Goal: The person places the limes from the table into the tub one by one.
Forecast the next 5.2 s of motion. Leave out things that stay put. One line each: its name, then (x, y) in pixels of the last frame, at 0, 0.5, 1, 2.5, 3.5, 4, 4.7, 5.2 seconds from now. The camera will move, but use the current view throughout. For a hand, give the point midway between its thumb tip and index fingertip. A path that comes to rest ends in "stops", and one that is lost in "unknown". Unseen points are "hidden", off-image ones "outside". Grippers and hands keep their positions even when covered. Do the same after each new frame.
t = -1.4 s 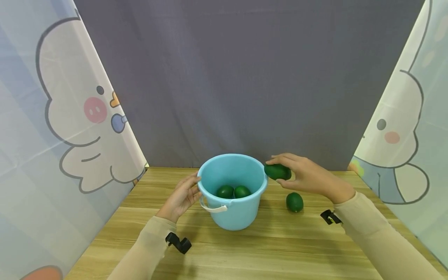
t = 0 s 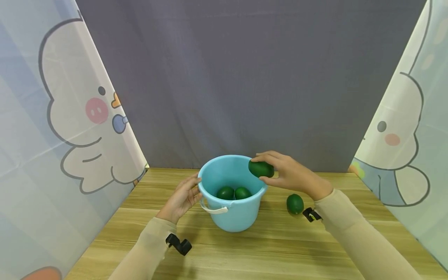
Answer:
right hand: (258, 173) (252, 174) (248, 174) (250, 175) (266, 175) (274, 175) (281, 181) (285, 185)

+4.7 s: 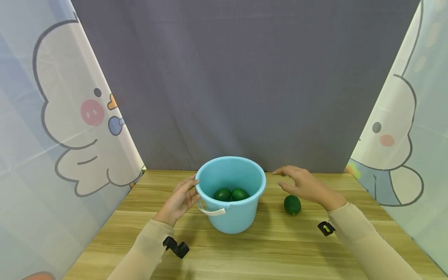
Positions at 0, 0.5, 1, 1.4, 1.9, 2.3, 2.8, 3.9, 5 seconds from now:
right hand: (278, 182) (282, 186) (284, 191) (286, 195) (288, 198) (290, 200) (290, 204) stops

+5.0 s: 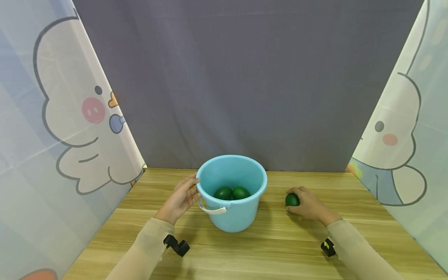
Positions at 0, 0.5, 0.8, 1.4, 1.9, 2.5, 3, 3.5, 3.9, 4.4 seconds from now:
green lime: (293, 201) (294, 200) (295, 199) (296, 197) (294, 195) (292, 192) (291, 189) (290, 185) (288, 182) (287, 180)
right hand: (289, 205) (290, 203) (291, 202) (292, 198) (290, 196) (288, 194) (286, 191) (284, 187) (283, 184) (282, 181)

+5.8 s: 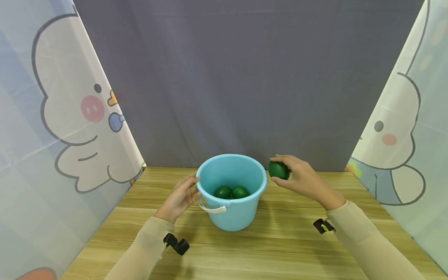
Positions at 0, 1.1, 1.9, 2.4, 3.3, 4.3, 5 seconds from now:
green lime: (279, 170) (269, 167) (260, 166) (254, 168) (246, 169) (231, 196) (231, 196)
right hand: (275, 173) (264, 169) (254, 168) (248, 170) (239, 171) (238, 172) (249, 173)

